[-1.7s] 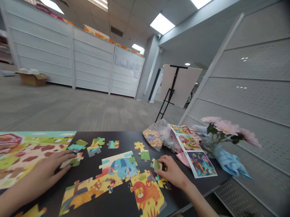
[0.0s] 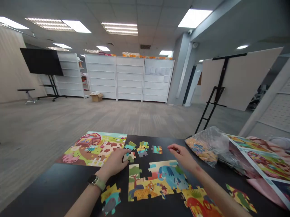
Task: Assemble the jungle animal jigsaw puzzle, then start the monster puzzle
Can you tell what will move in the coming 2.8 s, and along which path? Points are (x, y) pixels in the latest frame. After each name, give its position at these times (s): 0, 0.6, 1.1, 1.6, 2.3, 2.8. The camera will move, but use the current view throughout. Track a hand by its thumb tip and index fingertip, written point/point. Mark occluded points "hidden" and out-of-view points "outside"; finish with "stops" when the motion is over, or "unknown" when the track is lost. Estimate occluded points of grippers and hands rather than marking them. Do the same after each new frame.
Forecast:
cream and green puzzle piece: (130, 157) (135, 156) (138, 163) (143, 168) (143, 169) (148, 168)
left hand: (126, 161)/(132, 151) (134, 155)/(134, 149) (138, 156)/(135, 148) (143, 160)/(144, 148) (134, 178)/(143, 172) (140, 186)/(151, 177)
right hand: (170, 148)/(167, 150) (173, 157)/(170, 159) (173, 159)/(171, 161) (145, 168)/(143, 161) (147, 168)/(146, 163) (177, 145)/(171, 143)

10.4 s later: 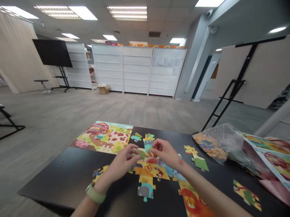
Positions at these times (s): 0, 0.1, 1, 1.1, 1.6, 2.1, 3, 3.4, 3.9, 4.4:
teal puzzle piece with plants: (144, 154) (141, 156) (132, 186) (131, 187) (132, 189) (127, 194) (138, 188) (138, 189) (137, 191) (136, 193)
grey hippo head puzzle piece: (148, 143) (148, 143) (148, 143) (148, 143) (148, 143) (148, 143) (148, 143) (149, 139) (148, 138) (140, 176)
elephant and leopard puzzle section: (159, 169) (159, 169) (159, 169) (159, 169) (159, 169) (157, 166) (158, 157) stops
left hand: (139, 155)/(138, 151) (142, 159)/(140, 151) (127, 196)/(133, 177) (127, 196)/(132, 179) (125, 201)/(133, 181) (120, 197)/(127, 191) (139, 178)/(141, 166) (150, 141)/(148, 137) (148, 141)/(150, 134) (132, 180)/(142, 170)
right hand: (152, 149)/(153, 149) (145, 155)/(146, 155) (177, 152)/(173, 152) (176, 152)/(173, 153) (175, 155)/(172, 156) (169, 179)/(162, 165) (168, 168)/(161, 158) (172, 170)/(164, 160) (172, 171)/(165, 162) (170, 169)/(164, 160)

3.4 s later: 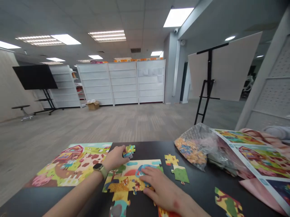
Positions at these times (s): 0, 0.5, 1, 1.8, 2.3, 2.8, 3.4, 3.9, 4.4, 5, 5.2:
grey hippo head puzzle piece: (127, 155) (125, 153) (105, 209) (102, 207) (97, 211) stops
left hand: (128, 156)/(126, 152) (124, 158)/(128, 148) outside/(109, 200) (96, 214)/(107, 203) outside outside outside outside/(103, 216) outside/(58, 214) (96, 215)/(103, 211) outside/(113, 200)

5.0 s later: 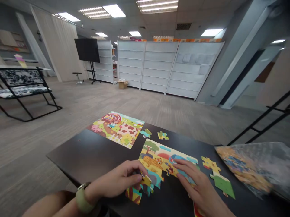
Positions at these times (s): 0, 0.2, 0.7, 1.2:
yellow puzzle piece with blue figure: (146, 180) (151, 195) (153, 202) (179, 194)
left hand: (147, 178)/(148, 177) (149, 195)/(154, 172) (134, 184)/(148, 168) (133, 200)/(148, 179)
right hand: (178, 174)/(172, 167) (167, 203)/(158, 183) outside/(156, 202) (196, 212)/(184, 194)

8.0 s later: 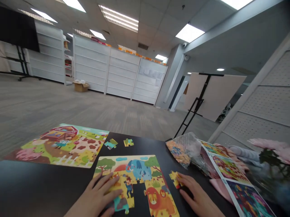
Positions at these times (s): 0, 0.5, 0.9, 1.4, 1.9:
yellow puzzle piece with grass: (175, 179) (165, 182) (155, 185) (141, 189) (141, 189)
left hand: (114, 209)/(124, 194) (115, 196)/(125, 187) (110, 189)/(119, 187) (110, 194)/(118, 195) (111, 192)/(117, 194)

